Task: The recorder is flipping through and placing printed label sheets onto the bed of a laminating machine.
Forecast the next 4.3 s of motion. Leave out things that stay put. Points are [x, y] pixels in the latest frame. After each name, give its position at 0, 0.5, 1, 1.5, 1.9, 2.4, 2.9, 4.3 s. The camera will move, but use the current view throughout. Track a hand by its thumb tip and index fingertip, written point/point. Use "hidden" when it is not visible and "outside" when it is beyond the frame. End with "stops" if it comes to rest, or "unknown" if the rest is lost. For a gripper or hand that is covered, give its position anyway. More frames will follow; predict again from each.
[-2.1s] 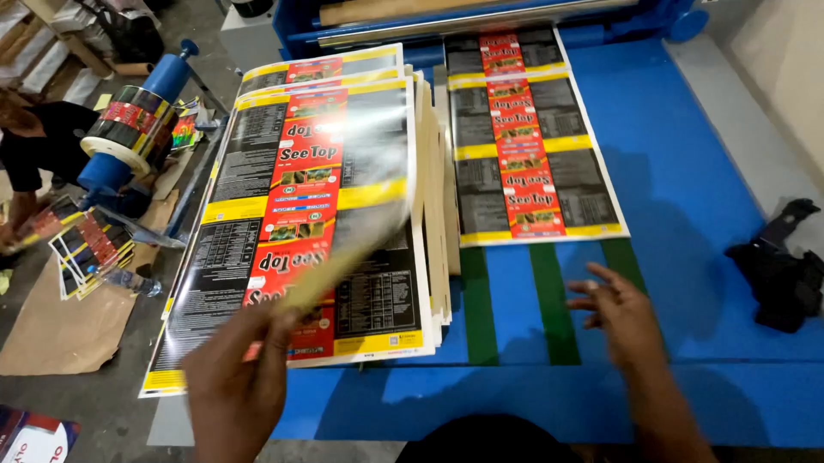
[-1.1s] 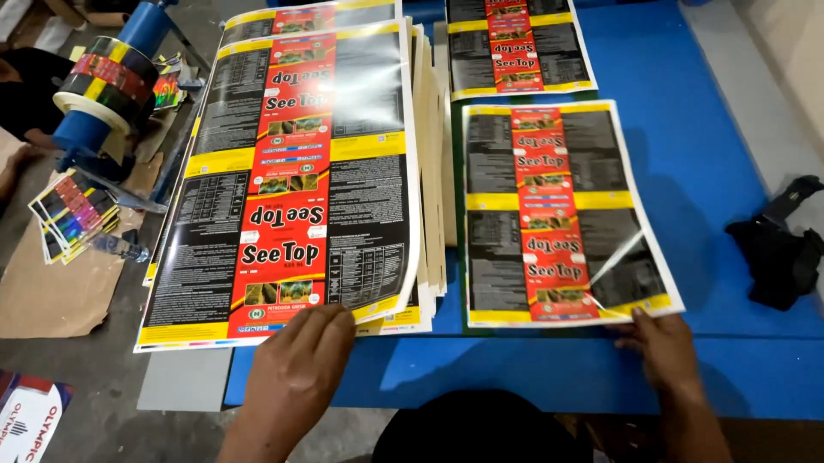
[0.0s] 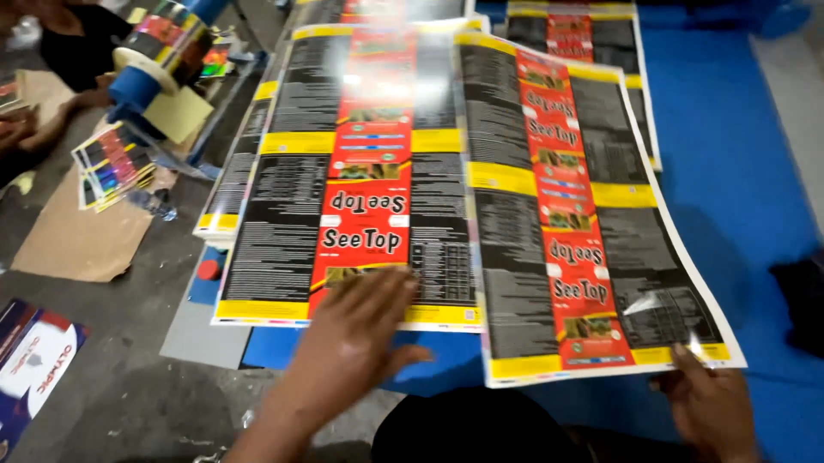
SeeTop printed label sheet: [566, 206] [603, 234] [638, 59] [638, 59] [638, 59] [638, 59] [638, 59] hidden
SeeTop printed label sheet: [367, 161] [371, 158] [379, 167] [568, 202] [597, 254] [569, 185] [616, 132] [616, 132]
SeeTop printed label sheet: hidden hidden hidden [348, 128] [354, 129] [354, 149] [453, 187] [572, 152]
SeeTop printed label sheet: hidden hidden hidden hidden hidden hidden [296, 133] [347, 151]
left hand: [422, 346]/[407, 288] [370, 314]/[380, 290] [364, 323]/[373, 292] [513, 385]/[511, 326] [387, 306]/[373, 266] [355, 291]/[361, 275] [529, 366]/[537, 326] [344, 288]/[346, 264]
right hand: [682, 348]/[674, 338] [664, 352]/[663, 358] [639, 277]/[638, 267] [614, 355]/[613, 330] [657, 384]/[650, 380] [607, 273]/[600, 266] [550, 328]/[534, 304] [636, 250]/[633, 241]

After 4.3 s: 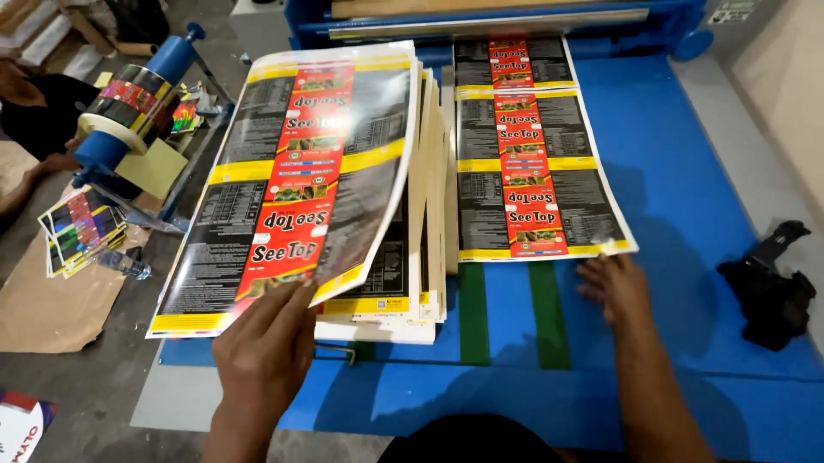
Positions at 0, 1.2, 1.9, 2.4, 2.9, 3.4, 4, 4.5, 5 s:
SeeTop printed label sheet: [528, 170] [523, 64] hidden hidden hidden hidden hidden hidden hidden
SeeTop printed label sheet: [303, 180] [541, 212] [522, 69] [522, 69] [522, 69] [522, 69] hidden hidden hidden
SeeTop printed label sheet: hidden [319, 170] [433, 177] [564, 251] [533, 201] [516, 79] stops
SeeTop printed label sheet: hidden hidden [276, 173] [311, 160] [323, 170] [396, 160] [571, 242] [534, 206] [522, 56]
SeeTop printed label sheet: hidden hidden hidden hidden hidden [246, 183] [315, 163] [321, 174] [411, 182]
left hand: [315, 309]/[315, 285] [341, 312]/[345, 287] [502, 343]/[504, 294] [325, 311]/[336, 281] [340, 331]/[346, 304] [466, 329]/[474, 293] [330, 314]/[337, 293] [329, 320]/[332, 297] [482, 353]/[490, 314]
right hand: [600, 255]/[598, 247] [619, 310]/[611, 307] [528, 336]/[523, 314] [663, 362]/[667, 350] [606, 287]/[602, 287] [507, 328]/[499, 288] [681, 368]/[678, 371] [609, 296]/[605, 290] [528, 336]/[524, 303]

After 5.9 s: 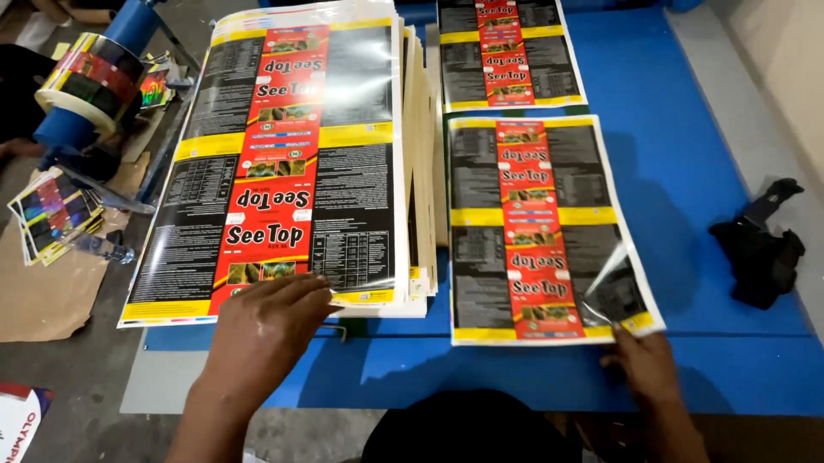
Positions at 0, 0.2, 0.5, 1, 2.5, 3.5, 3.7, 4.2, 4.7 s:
SeeTop printed label sheet: [534, 225] [529, 198] [518, 143] [518, 143] [518, 143] hidden hidden hidden hidden
SeeTop printed label sheet: [281, 154] [288, 154] [267, 153] [462, 191] [504, 28] [504, 28] [504, 28] [504, 28] hidden
SeeTop printed label sheet: hidden hidden hidden [277, 154] [409, 174] [528, 199] [528, 178] [508, 126] [506, 55]
SeeTop printed label sheet: hidden hidden hidden hidden [222, 159] [293, 171] [278, 170] [282, 172] [286, 132]
left hand: [325, 307]/[322, 297] [321, 315]/[325, 300] [248, 267]/[240, 250] [442, 351]/[436, 316] [501, 367]/[499, 326] [345, 340]/[340, 322] [327, 325]/[323, 313] [321, 338]/[322, 320] [321, 266]/[317, 249]
right hand: [615, 327]/[612, 334] [607, 282]/[605, 275] [593, 273]/[600, 258] [587, 325]/[584, 312] [545, 314]/[535, 324] [618, 276]/[618, 266] [612, 251]/[614, 253] [585, 180]/[588, 168] [566, 100]/[570, 88]

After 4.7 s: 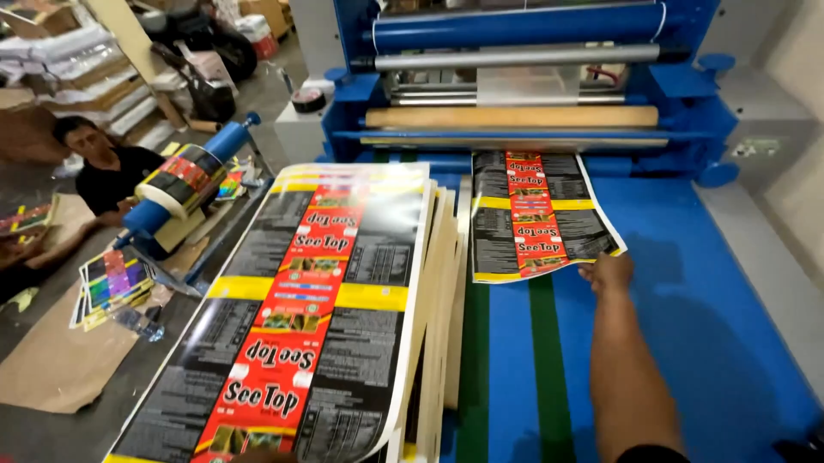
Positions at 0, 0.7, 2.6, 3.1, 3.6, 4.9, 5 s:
SeeTop printed label sheet: [533, 210] hidden [540, 168] stops
SeeTop printed label sheet: [299, 296] [312, 317] [312, 317] [312, 317] [312, 317] hidden hidden
stack of SeeTop label sheets: [306, 306] [306, 306] [306, 306] [306, 306] [306, 306] [409, 312] [404, 308]
left hand: [309, 440]/[309, 419] [140, 364]/[171, 378] unknown
right hand: [596, 253]/[601, 242] [579, 392]/[601, 366] outside outside outside [464, 240]/[471, 255] [464, 245]/[472, 259]

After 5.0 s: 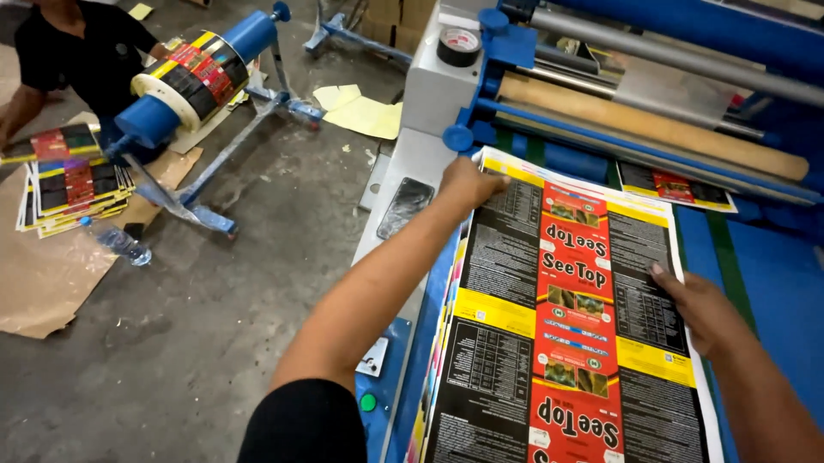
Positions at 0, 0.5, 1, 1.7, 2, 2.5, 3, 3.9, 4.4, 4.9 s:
SeeTop printed label sheet: hidden hidden hidden hidden hidden hidden hidden [583, 358] outside [703, 384]
stack of SeeTop label sheets: [573, 322] [574, 322] [575, 337] [584, 349] [588, 341] [582, 341] [581, 336] outside stops
left hand: [510, 182]/[487, 178] [529, 143]/[526, 142] [527, 192]/[511, 164] [515, 184]/[490, 177] [506, 177]/[482, 172] [499, 166]/[472, 152] [477, 139]/[455, 170] outside outside outside
right hand: [655, 273]/[642, 282] [645, 274]/[632, 280] [643, 276]/[631, 279] [642, 278]/[635, 277] [646, 277]/[640, 279] [639, 279]/[633, 282] [643, 278]/[639, 285] [750, 262]/[705, 258] outside outside

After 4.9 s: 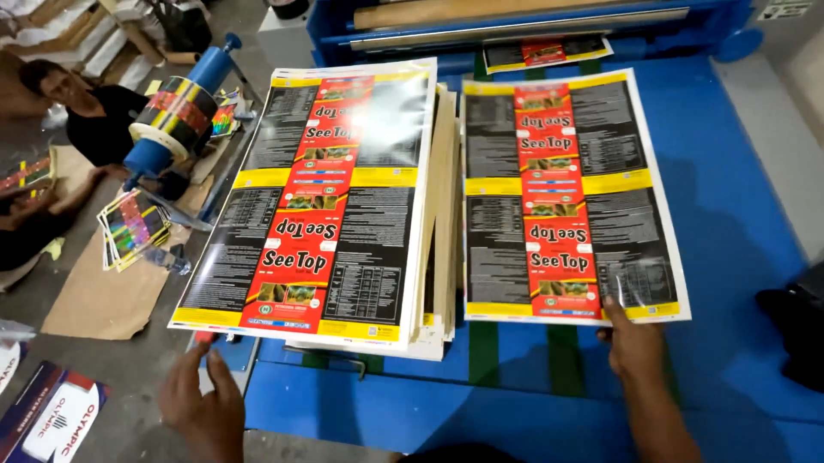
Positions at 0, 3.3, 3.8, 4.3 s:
SeeTop printed label sheet: [554, 193] [487, 232] stops
left hand: [214, 359]/[205, 348] [302, 316]/[284, 320] [289, 301]/[281, 298] [288, 287]/[283, 282]

